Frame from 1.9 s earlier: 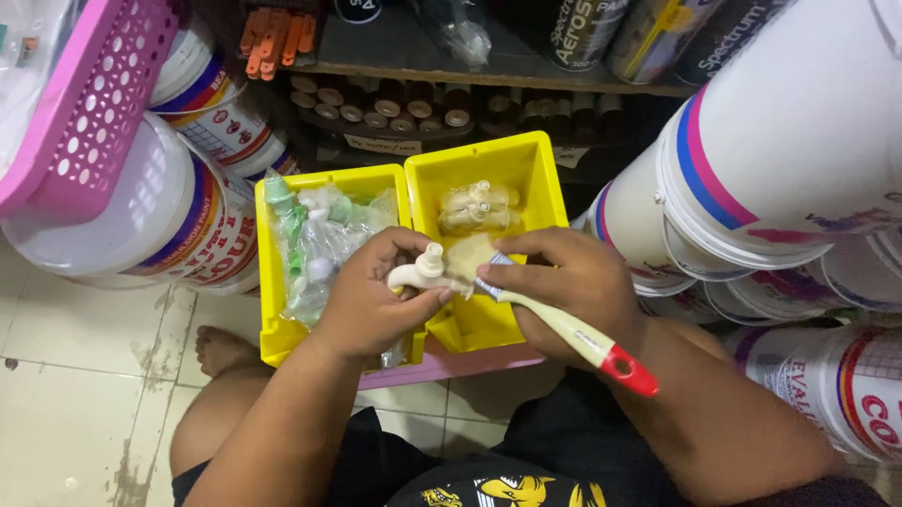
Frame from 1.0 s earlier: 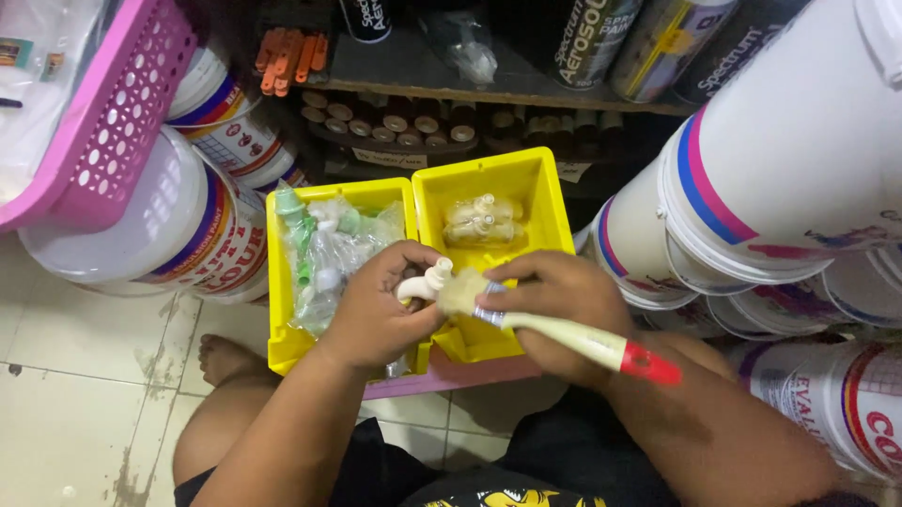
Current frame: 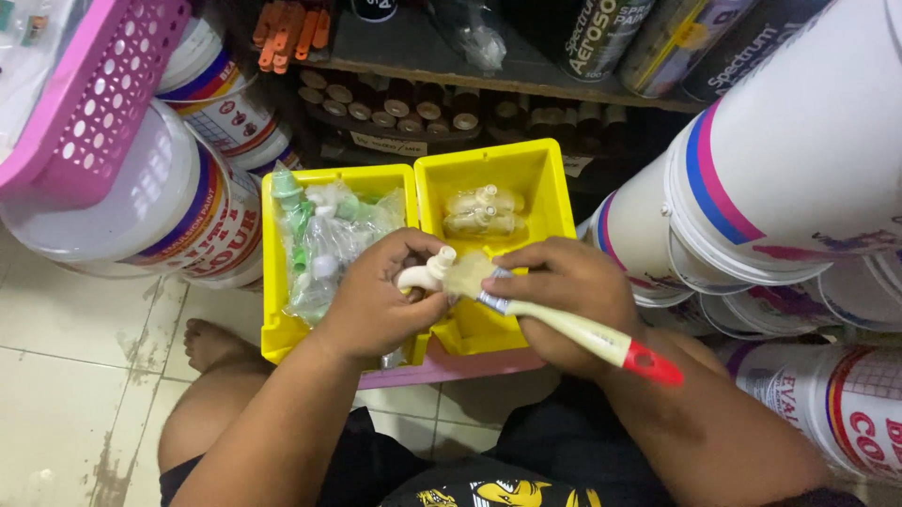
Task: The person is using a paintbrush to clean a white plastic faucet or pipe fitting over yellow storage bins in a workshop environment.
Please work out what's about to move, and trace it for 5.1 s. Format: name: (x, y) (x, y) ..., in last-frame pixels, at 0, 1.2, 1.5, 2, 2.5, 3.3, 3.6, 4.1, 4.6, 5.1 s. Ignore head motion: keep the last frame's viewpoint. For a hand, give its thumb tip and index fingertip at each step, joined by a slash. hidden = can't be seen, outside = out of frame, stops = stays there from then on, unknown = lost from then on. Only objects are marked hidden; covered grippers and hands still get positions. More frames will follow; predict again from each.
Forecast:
cream paintbrush with red handle tip: (561, 320) (564, 327) (575, 327) (566, 339) (591, 291) (583, 271) (596, 289) (643, 256) (635, 188) (637, 330)
white plastic faucet: (431, 275) (432, 276) (437, 280) (444, 281) (446, 290) (453, 288) (451, 288) (462, 269) (446, 270) (408, 331)
left hand: (444, 298)/(444, 255) (449, 297)/(444, 256) (451, 298)/(447, 255) (455, 299)/(453, 260) (462, 300)/(463, 267) (468, 296)/(465, 267) (467, 295)/(462, 266) (474, 287)/(471, 246) (463, 284)/(448, 238) (423, 353)/(407, 302)
right hand: (519, 289)/(488, 294) (526, 290)/(493, 289) (539, 292)/(502, 289) (500, 303)/(499, 290) (500, 289)/(506, 260) (488, 249)/(496, 240) (491, 274)/(495, 256) (527, 242)/(536, 217) (507, 226)/(515, 212) (501, 345)/(504, 305)

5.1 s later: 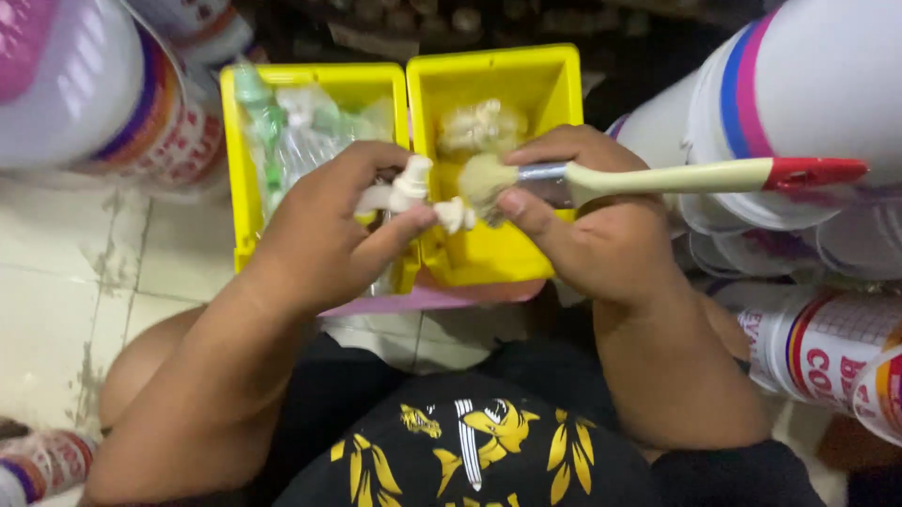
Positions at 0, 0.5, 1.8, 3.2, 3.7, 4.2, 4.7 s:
cream paintbrush with red handle tip: (648, 180) (585, 236) (551, 158) (601, 106) (613, 94) (613, 101) (593, 89)
white plastic faucet: (410, 196) (431, 205) (412, 227) (421, 92) (438, 96) (440, 132) (436, 127)
left hand: (425, 217)/(410, 167) (450, 224)/(438, 172) (411, 206)/(416, 174) (430, 104)/(420, 56) (441, 113)/(439, 67) (468, 156)/(442, 111) (457, 141)/(444, 99)
right hand: (508, 197)/(513, 161) (468, 203)/(476, 173) (490, 378)/(499, 367) (468, 89)/(494, 64) (486, 83)/(508, 61) (489, 111)/(505, 95) (488, 111)/(497, 95)

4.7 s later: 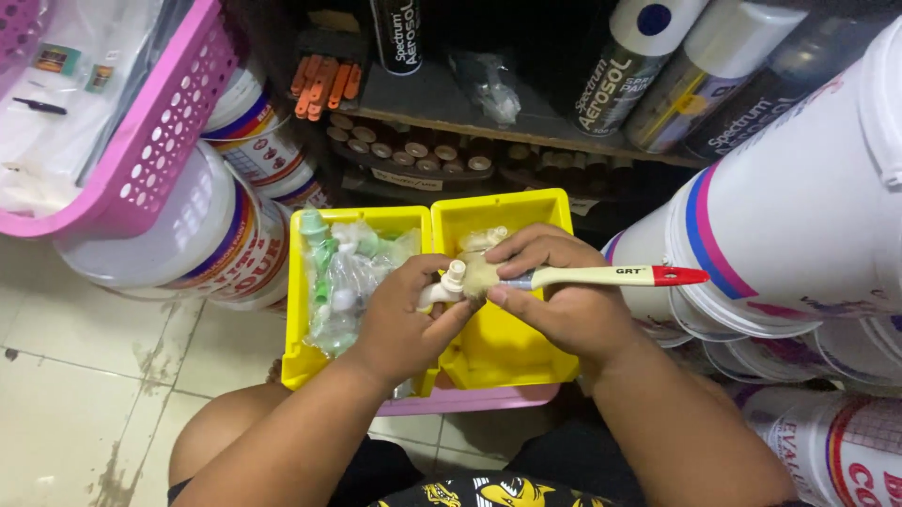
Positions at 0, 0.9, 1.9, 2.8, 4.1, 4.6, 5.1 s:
cream paintbrush with red handle tip: (581, 275) (571, 304) (574, 294) (580, 299) (573, 315) (575, 325) (572, 318)
right hand: (492, 291)/(500, 274) (470, 292)/(489, 283) (489, 268)/(505, 263) (486, 280)/(501, 274) (483, 289)/(497, 285) (482, 303)/(492, 295) (478, 295)/(491, 288)

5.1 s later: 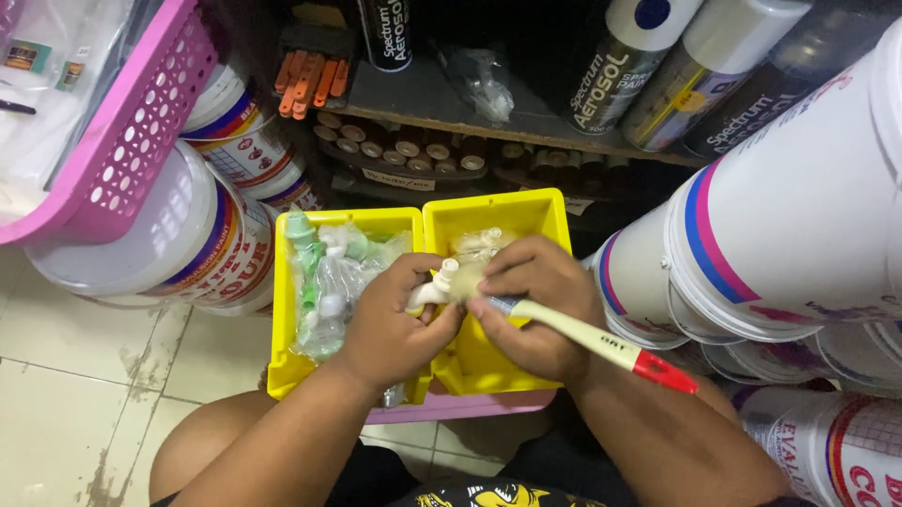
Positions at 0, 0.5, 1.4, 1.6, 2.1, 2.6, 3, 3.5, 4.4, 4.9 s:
cream paintbrush with red handle tip: (569, 327) (562, 336) (561, 336) (568, 346) (571, 326) (565, 323) (568, 322) (559, 332) (563, 321) (570, 331)
right hand: (471, 303)/(484, 295) (465, 320)/(477, 308) (466, 315)/(480, 305) (471, 324)/(482, 310) (480, 292)/(492, 289) (471, 299)/(485, 290) (473, 290)/(489, 282) (466, 309)/(479, 301) (470, 294)/(486, 286) (472, 297)/(490, 292)

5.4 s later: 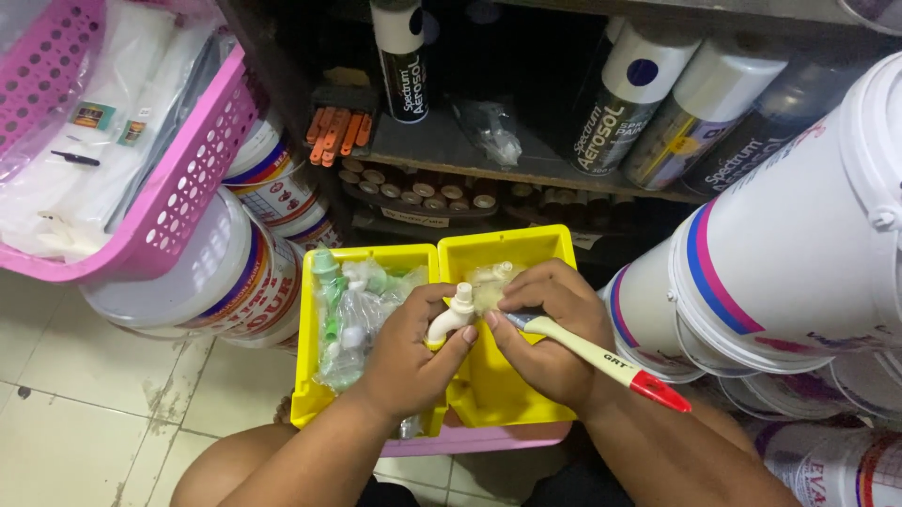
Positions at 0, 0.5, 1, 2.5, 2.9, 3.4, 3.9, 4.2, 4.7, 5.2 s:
cream paintbrush with red handle tip: (575, 344) (576, 343) (568, 362) (552, 319) (554, 334) (558, 331) (561, 330) (563, 329) (556, 337) (554, 328)
white plastic faucet: (457, 313) (453, 312) (459, 311) (444, 313) (440, 318) (442, 319) (443, 328) (441, 331) (435, 341) (437, 336)
left hand: (466, 326)/(461, 291) (453, 323)/(461, 280) (461, 330)/(469, 278) (452, 335)/(458, 299) (470, 340)/(443, 314) (474, 349)/(446, 318) (477, 355)/(447, 334) (475, 359)/(444, 332) (484, 393)/(449, 339) (481, 374)/(449, 335)
right hand: (489, 317)/(503, 312) (488, 313)/(501, 310) (481, 330)/(494, 329) (472, 316)/(467, 298) (473, 330)/(473, 303) (476, 328)/(477, 304) (474, 345)/(475, 319) (477, 339)/(478, 315) (468, 365)/(466, 336) (474, 368)/(465, 322)

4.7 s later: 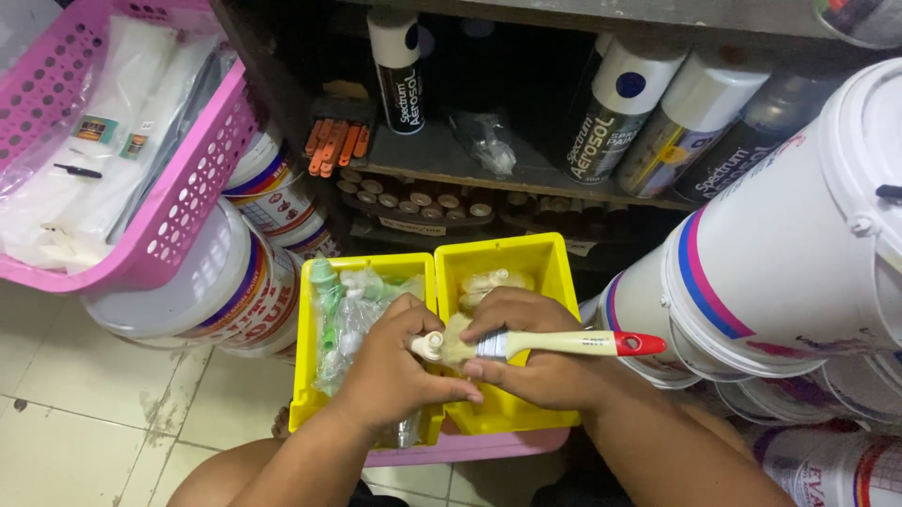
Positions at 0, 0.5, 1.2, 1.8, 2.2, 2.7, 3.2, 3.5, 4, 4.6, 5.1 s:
cream paintbrush with red handle tip: (550, 342) (548, 333) (557, 333) (551, 337) (561, 327) (569, 323) (570, 330) (568, 324) (556, 327) (544, 340) (549, 342)
white plastic faucet: (431, 346) (433, 342) (435, 333) (433, 324) (443, 311) (444, 308) (443, 337) (442, 336) (434, 332) stops
left hand: (480, 398)/(445, 345) (477, 379)/(445, 341) (479, 362)/(442, 327) (469, 349)/(426, 320) (478, 347)/(439, 298) (470, 350)/(441, 285) (476, 381)/(461, 307) (464, 382)/(462, 293) (448, 376)/(456, 277) (438, 370)/(459, 275) (416, 358)/(467, 281)
right hand: (464, 370)/(461, 341) (469, 373)/(461, 327) (473, 344)/(477, 305) (467, 338)/(476, 302) (478, 332)/(484, 300) (486, 338)/(484, 303) (488, 346)/(485, 309) (486, 335)/(483, 300) (474, 329)/(479, 297) stops

